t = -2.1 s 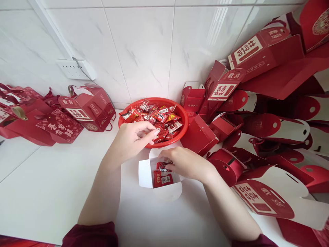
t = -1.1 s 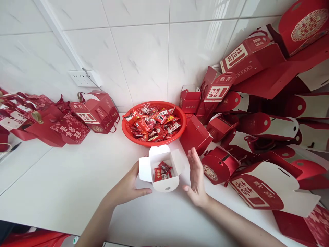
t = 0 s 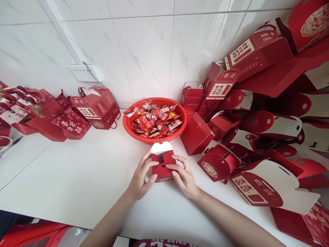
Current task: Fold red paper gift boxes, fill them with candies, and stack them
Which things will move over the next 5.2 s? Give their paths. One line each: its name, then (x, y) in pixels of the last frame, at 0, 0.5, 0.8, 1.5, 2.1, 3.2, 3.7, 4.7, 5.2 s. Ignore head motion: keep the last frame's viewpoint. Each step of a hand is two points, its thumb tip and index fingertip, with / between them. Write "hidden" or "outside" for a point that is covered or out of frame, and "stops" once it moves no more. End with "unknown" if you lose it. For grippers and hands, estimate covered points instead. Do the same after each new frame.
small red gift box with white lining: (163, 165) (164, 165) (163, 167) (165, 168) (160, 171) (95, 141) (93, 135) (100, 136) (103, 136)
left hand: (156, 174)/(158, 162) (160, 181)/(152, 151) (161, 183)/(155, 154) (162, 183)/(160, 162) (162, 188)/(162, 167) (95, 139)/(80, 131) (86, 135)/(86, 132) (93, 134)/(91, 125) (111, 131)/(102, 131)
right hand: (174, 173)/(167, 168) (173, 174)/(168, 169) (174, 176)/(168, 173) (174, 177)/(169, 171) (168, 183)/(164, 175) (171, 178)/(164, 174) stops

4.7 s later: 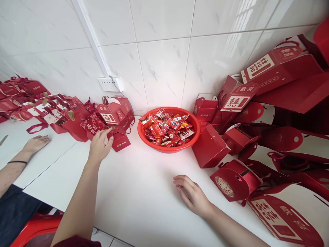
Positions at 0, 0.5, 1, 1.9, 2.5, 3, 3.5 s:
small red gift box with white lining: (119, 139) (121, 139) (118, 140) (114, 136) stops
left hand: (113, 137)/(111, 128) (127, 135)/(120, 134) (117, 141)/(122, 134) (114, 133)/(110, 127) stops

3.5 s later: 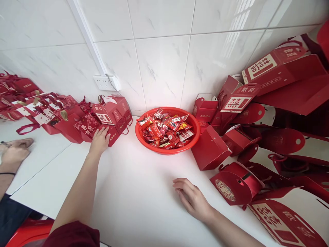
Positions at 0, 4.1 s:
thin gray power cable: (113, 86) (122, 86)
left hand: (109, 135)/(108, 128) (128, 95)/(117, 80)

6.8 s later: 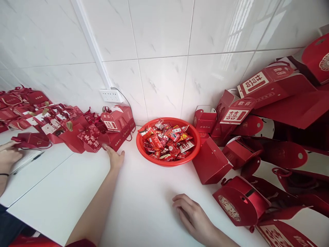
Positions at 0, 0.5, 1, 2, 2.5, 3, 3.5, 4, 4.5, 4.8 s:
red gift box with gold emblem and cord: (241, 202) (241, 202) (241, 202) (241, 202) (236, 199) (229, 211) (175, 194) (179, 195) (179, 196) (180, 189)
plain red paper gift box: (211, 162) (211, 162) (211, 162) (214, 159) (210, 154) stops
left hand: (124, 151)/(106, 146) (127, 154)/(112, 145) (147, 145)/(147, 138) (181, 190)/(187, 181) (179, 190)/(186, 180) (173, 186)/(180, 175) (167, 176)/(173, 175) (174, 184)/(169, 183) (170, 183)/(160, 189) (169, 185)/(165, 195)
right hand: (181, 210)/(174, 210) (182, 210)/(175, 210) (189, 180)/(183, 174) (228, 164)/(230, 162) (236, 185)/(235, 178) (237, 206)/(225, 203) (197, 187)/(197, 199) (195, 193)/(198, 196) (196, 191)/(200, 201) (194, 182)/(194, 187)

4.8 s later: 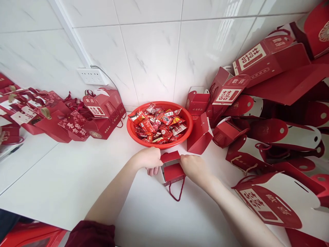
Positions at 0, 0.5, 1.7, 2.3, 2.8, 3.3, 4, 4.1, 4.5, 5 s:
red gift box with gold emblem and cord: (171, 169) (172, 176) (171, 170) (174, 178) (171, 168) (178, 172) (183, 181) (181, 179) (180, 176) (173, 172)
left hand: (160, 167)/(156, 176) (162, 155)/(158, 159) (158, 164)/(156, 169) (169, 165)/(164, 161) (165, 156)/(162, 160) (174, 158)/(166, 168) (182, 166)/(174, 173) (180, 167)/(176, 173) (180, 179)/(178, 188) (160, 157)/(160, 161)
right hand: (185, 161)/(184, 166) (182, 162)/(190, 171) (182, 168)/(197, 179) (184, 164)/(191, 172) (180, 176)/(178, 184) (185, 173)/(180, 181) (193, 170)/(182, 162) (194, 171)/(182, 163) (194, 179)/(177, 173) (176, 179)/(174, 185)

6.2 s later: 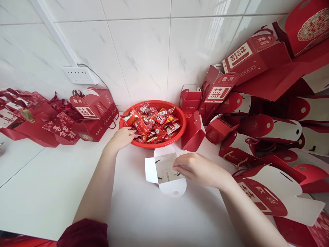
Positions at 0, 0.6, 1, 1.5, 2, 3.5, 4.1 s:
red and white wrapped candy: hidden hidden hidden hidden hidden (175, 142) (172, 156)
left hand: (133, 136)/(139, 138) (140, 135)/(142, 130) (146, 143)/(148, 132) (146, 130)/(147, 131) (155, 135)/(154, 135) (173, 144)/(168, 148) (160, 158)/(163, 154)
right hand: (177, 169)/(183, 175) (177, 169)/(183, 174) (176, 167)/(180, 173) (177, 165)/(181, 172) (178, 166)/(183, 173) (179, 147)/(180, 146) (179, 154)/(176, 156)

